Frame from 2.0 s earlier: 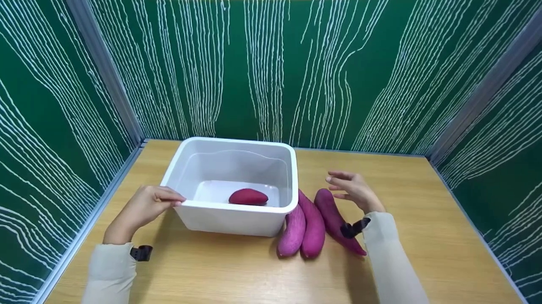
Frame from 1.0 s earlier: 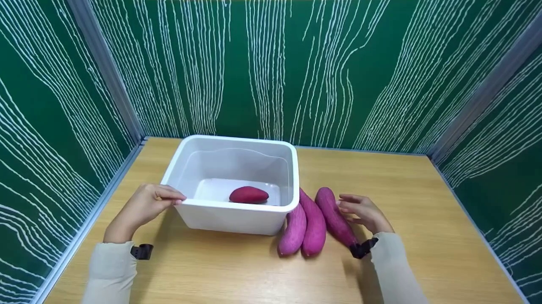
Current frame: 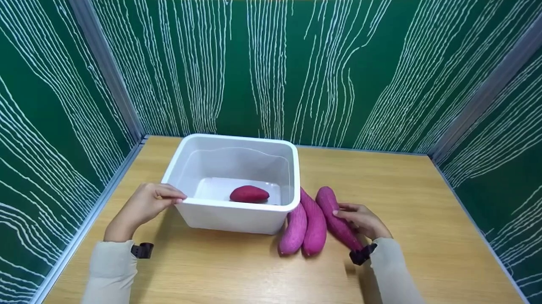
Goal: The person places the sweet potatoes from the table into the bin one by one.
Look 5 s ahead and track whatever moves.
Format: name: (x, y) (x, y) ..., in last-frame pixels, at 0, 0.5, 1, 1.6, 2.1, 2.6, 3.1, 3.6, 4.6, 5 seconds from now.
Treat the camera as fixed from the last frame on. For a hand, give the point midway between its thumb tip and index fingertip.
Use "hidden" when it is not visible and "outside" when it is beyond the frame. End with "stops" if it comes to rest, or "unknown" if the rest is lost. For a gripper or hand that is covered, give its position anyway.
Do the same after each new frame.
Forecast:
long purple sweet potato: (335, 220) (335, 220) (336, 220) (337, 219) (338, 213) (338, 208) (337, 201) (335, 193) (327, 173) (322, 167)
right hand: (344, 207) (345, 208) (346, 208) (347, 206) (348, 200) (347, 195) (346, 188) (344, 180) (334, 161) (327, 155)

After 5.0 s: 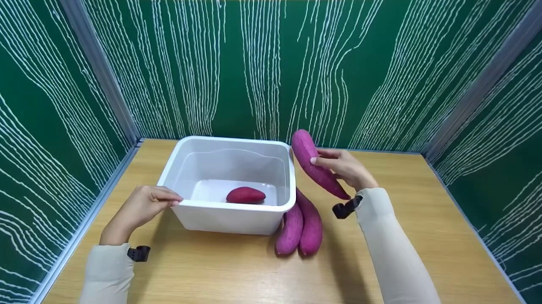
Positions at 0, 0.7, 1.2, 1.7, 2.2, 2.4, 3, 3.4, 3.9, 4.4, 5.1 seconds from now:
long purple sweet potato: (315, 166) (295, 158) (278, 155) (266, 153) (259, 160) (235, 190) stops
right hand: (321, 155) (303, 147) (288, 145) (277, 144) (271, 144) (271, 145) (276, 147) (290, 145) (311, 149) (326, 167) (330, 184)

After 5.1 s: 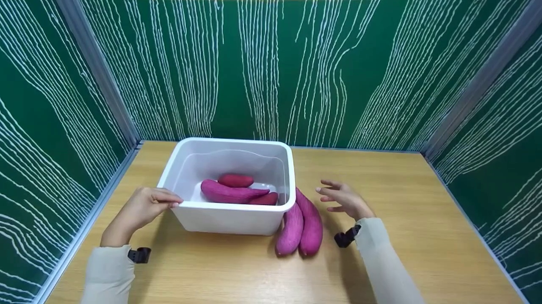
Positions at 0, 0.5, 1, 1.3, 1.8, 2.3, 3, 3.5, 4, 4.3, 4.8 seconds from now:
curved purple sweet potato: (312, 222) (312, 222) (312, 222) (312, 222) (312, 221) (312, 222) (313, 221) (315, 216) (317, 210) (319, 206) (322, 197)
right hand: (329, 184) (330, 196) (328, 204) (327, 207) (326, 210) (325, 211) (326, 212) (329, 208) (331, 200) (332, 197) (334, 188)

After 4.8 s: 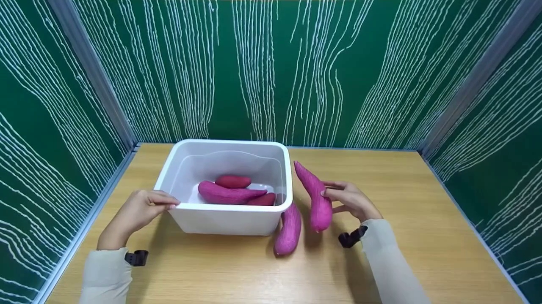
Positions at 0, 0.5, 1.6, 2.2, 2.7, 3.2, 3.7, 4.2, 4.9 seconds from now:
curved purple sweet potato: (318, 197) (320, 186) (319, 171) (315, 166) (305, 161) (292, 157) (279, 155) (273, 159) (269, 162)
right hand: (331, 187) (333, 177) (332, 163) (326, 156) (318, 150) (304, 147) (291, 146) (284, 148) (281, 151)

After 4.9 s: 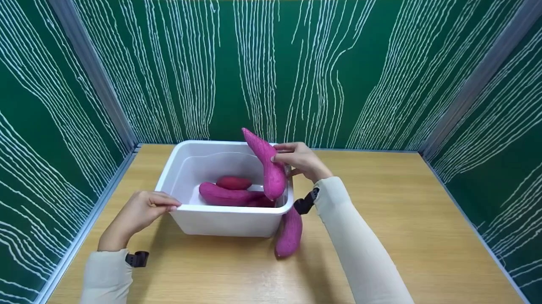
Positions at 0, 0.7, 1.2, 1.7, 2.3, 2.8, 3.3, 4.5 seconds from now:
curved purple sweet potato: (270, 163) (270, 164) (248, 188) hidden hidden hidden hidden hidden
right hand: (283, 152) (282, 153) (285, 153) (291, 155) (310, 165) (320, 184) (316, 204) (306, 216)

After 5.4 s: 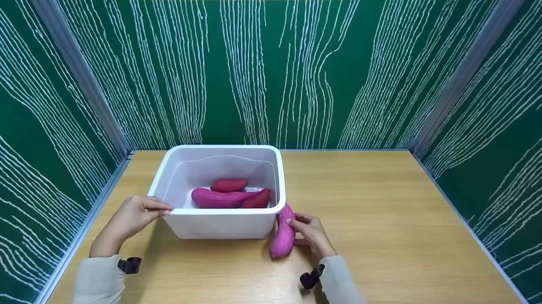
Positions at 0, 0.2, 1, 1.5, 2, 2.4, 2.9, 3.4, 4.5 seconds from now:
lighter purple sweet potato: (285, 226) (285, 226) (290, 220) (296, 211) (301, 199) (305, 191) (306, 179) (302, 170) (275, 160)
right hand: (300, 217) (300, 217) (305, 212) (311, 204) (317, 192) (321, 183) (323, 172) (318, 161) (290, 151)

